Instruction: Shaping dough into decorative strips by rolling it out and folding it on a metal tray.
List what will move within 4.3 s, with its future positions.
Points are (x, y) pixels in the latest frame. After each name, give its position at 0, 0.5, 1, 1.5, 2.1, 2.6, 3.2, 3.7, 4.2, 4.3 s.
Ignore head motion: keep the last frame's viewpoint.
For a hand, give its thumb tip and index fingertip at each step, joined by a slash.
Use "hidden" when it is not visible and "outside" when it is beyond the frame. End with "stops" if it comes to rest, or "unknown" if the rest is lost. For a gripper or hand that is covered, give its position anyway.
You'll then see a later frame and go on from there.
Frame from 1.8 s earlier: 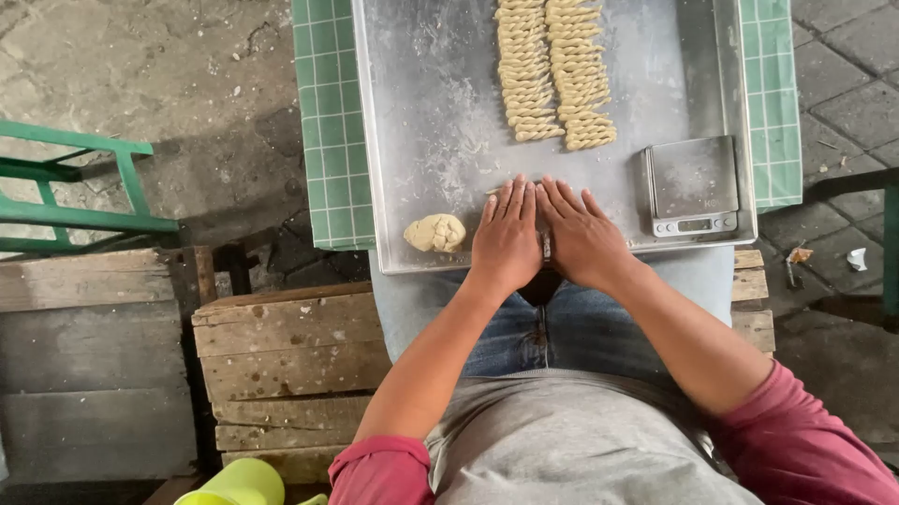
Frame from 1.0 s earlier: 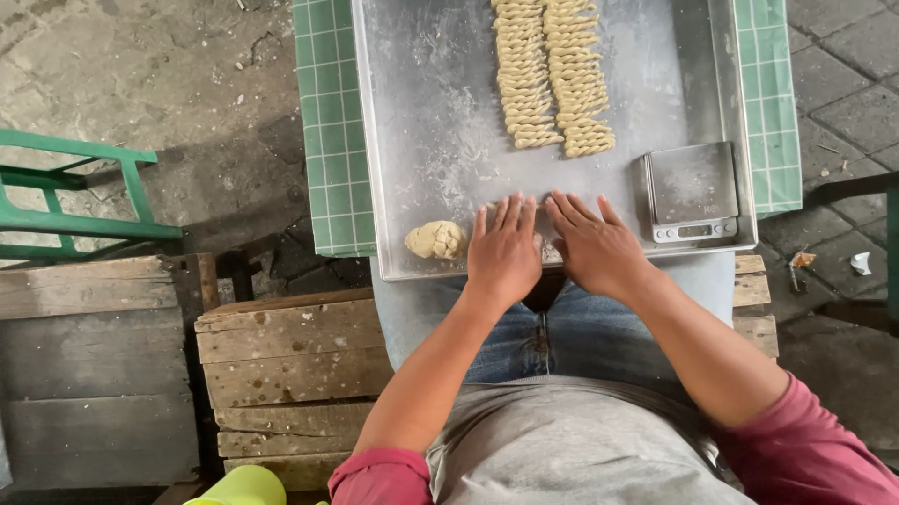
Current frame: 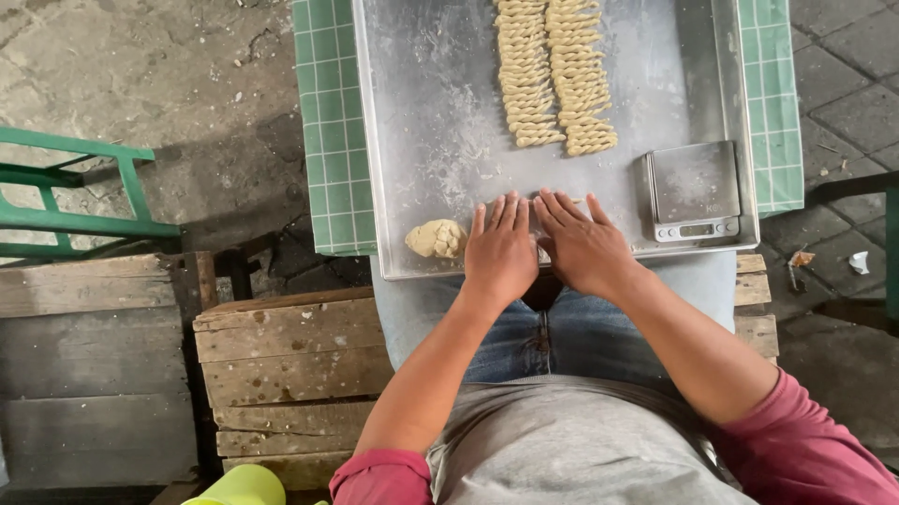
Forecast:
left hand: (533, 238)/(523, 201) (533, 235)/(522, 196) (530, 228)/(520, 192) (522, 223)/(512, 187) (491, 207)/(485, 216) (500, 209)/(496, 210) (543, 221)/(542, 217) (523, 217)/(541, 204) (534, 196)/(540, 193) (531, 199)/(536, 194)
right hand: (540, 242)/(537, 203) (542, 239)/(542, 198) (541, 229)/(550, 189) (558, 227)/(561, 186) (582, 205)/(580, 201) (586, 209)/(581, 198) (555, 209)/(555, 207) (546, 218)/(551, 210) (557, 219)/(557, 209) (557, 216)/(556, 207)

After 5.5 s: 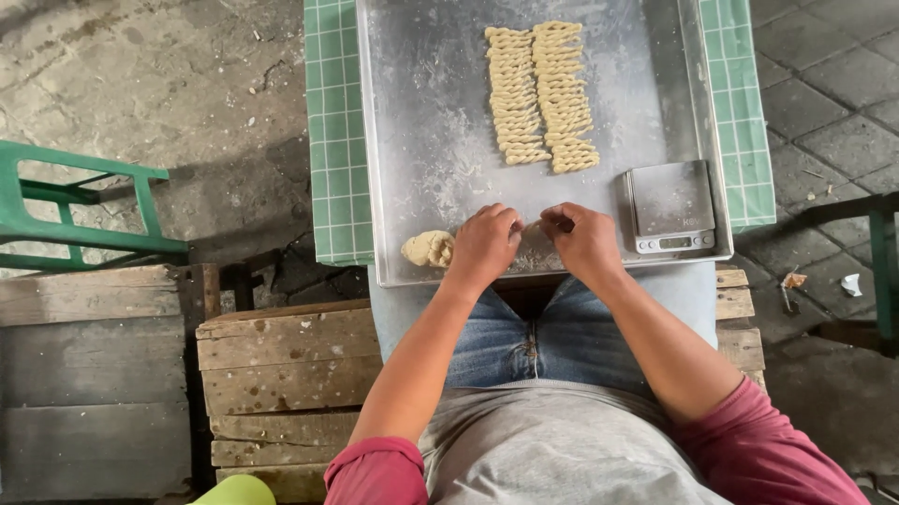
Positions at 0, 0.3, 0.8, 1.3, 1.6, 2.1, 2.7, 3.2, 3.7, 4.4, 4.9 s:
thin dough strip: (531, 226) (531, 226) (529, 228) (526, 224) (527, 226) (526, 228) (525, 227) (528, 220) (532, 163) stops
left hand: (515, 235)/(516, 234) (516, 236)/(515, 237) (511, 239)/(512, 232) (511, 231)/(511, 228) (513, 225)/(510, 231) (512, 234)/(507, 232) (512, 231)/(507, 234) (511, 232)/(508, 231) (512, 172)/(513, 169) (472, 216)/(455, 196) (453, 263)/(447, 240)
right hand: (547, 223)/(543, 217) (544, 225)/(543, 218) (543, 228)/(540, 220) (544, 226)/(537, 218) (544, 229)/(545, 217) (542, 227)/(540, 223) (551, 231)/(545, 219) (549, 222)/(550, 220) (547, 163)/(558, 166) (537, 227)/(540, 208) (518, 253)/(521, 252)

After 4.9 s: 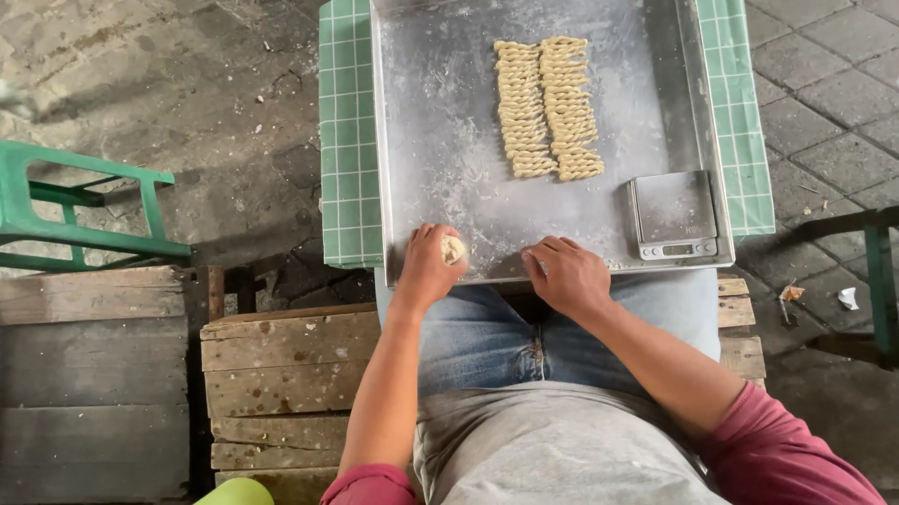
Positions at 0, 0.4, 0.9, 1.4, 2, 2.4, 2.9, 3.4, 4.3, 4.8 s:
large dough lump: (449, 250) (437, 229) (444, 245) (470, 233) (488, 226) (480, 225) (495, 234) stops
small dough piece: hidden hidden hidden hidden hidden hidden hidden (541, 222) (521, 232) (530, 227)
left hand: (460, 265)/(454, 242) (433, 219)/(423, 209) (442, 230)/(441, 223) (454, 204)/(457, 213) (505, 220)/(487, 218) (500, 226)/(479, 220) (516, 232)/(505, 226) (513, 240)/(501, 229) (509, 252)/(507, 228) (503, 248)/(503, 227)
right hand: (525, 255)/(527, 255) (524, 256)/(527, 255) (525, 256)/(527, 255) (500, 261)/(503, 223) (512, 231)/(512, 224) (521, 228)/(510, 216) (508, 232)/(515, 222) (538, 220)/(539, 216) (512, 241)/(518, 230) (524, 232)/(527, 224)

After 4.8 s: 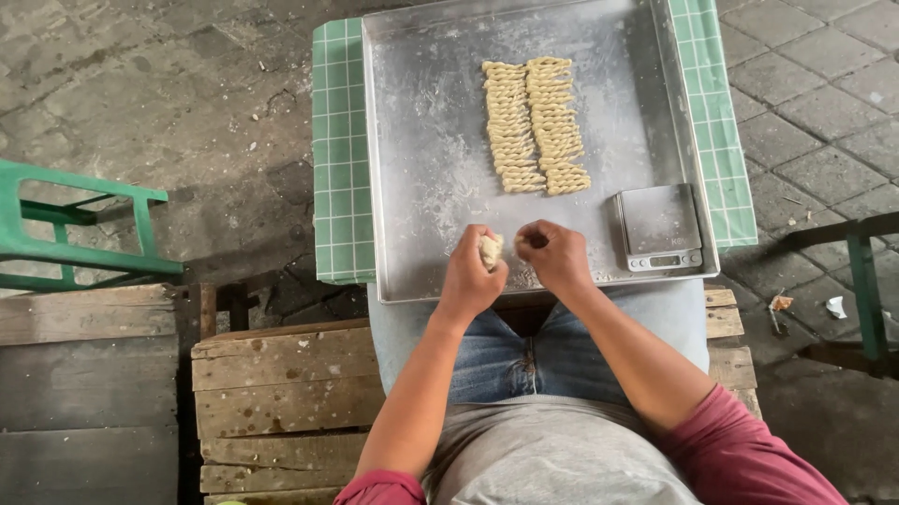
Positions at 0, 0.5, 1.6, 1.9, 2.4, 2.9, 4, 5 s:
large dough lump: (489, 251) (426, 233) (412, 232) stops
small dough piece: (521, 241) (532, 225) (508, 238) stops
left hand: (495, 263)/(494, 242) (437, 233)/(432, 232) (502, 240)/(505, 234) stops
right hand: (515, 246)/(518, 239) (537, 223)/(533, 207) (511, 245)/(506, 226) (517, 232)/(512, 239) (506, 247)/(508, 234) (514, 239)/(508, 225) (513, 237)/(506, 244) (512, 237)/(510, 236)

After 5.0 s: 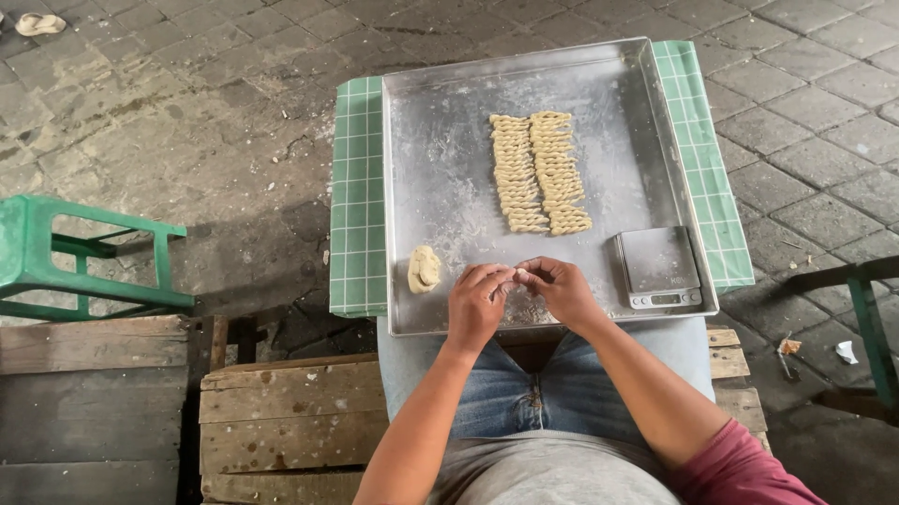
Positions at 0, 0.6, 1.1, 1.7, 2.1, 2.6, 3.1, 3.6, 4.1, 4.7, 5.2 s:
small dough piece: (517, 274) (509, 267) (517, 273) (520, 275) (534, 269) (657, 258) (659, 260) (620, 260) (537, 275) (534, 275) (529, 276)
left hand: (511, 278)/(513, 270) (500, 273)/(499, 257) (506, 277)/(511, 267) (513, 281)/(514, 276) (484, 267)/(486, 262) (429, 266)/(430, 258) (437, 267)/(435, 260) (465, 263)/(467, 251) (538, 280)/(533, 264) (520, 277)/(525, 253) (537, 277)/(542, 280)
right hand: (518, 274)/(516, 272) (523, 276)/(518, 259) (521, 272)/(518, 268) (519, 276)/(519, 272) (531, 269)/(533, 266) (657, 257)/(662, 250) (673, 250)/(676, 244) (620, 262)/(620, 257) (545, 270)/(534, 277) (531, 277)/(527, 266) (536, 278)/(521, 262)

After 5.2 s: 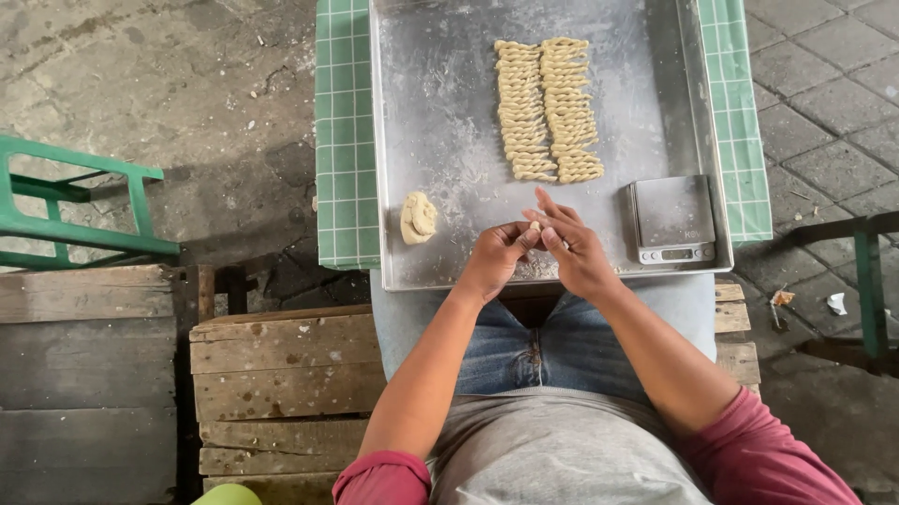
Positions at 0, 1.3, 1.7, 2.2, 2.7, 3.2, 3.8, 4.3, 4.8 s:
left hand: (542, 228)/(547, 231) (540, 234)/(546, 227) (539, 229)/(543, 235) (541, 229)/(548, 234) (537, 222)/(543, 238) (537, 226)/(540, 236) (471, 178)/(484, 228) (389, 137)/(344, 115) (391, 133)/(349, 117)
right hand: (542, 229)/(526, 211) (540, 230)/(541, 207) (529, 244)/(539, 213) (541, 230)/(534, 225) (532, 240)/(531, 215) (533, 238)/(523, 210) (523, 221)/(515, 211) (449, 191)/(434, 144) (472, 240)/(465, 194)

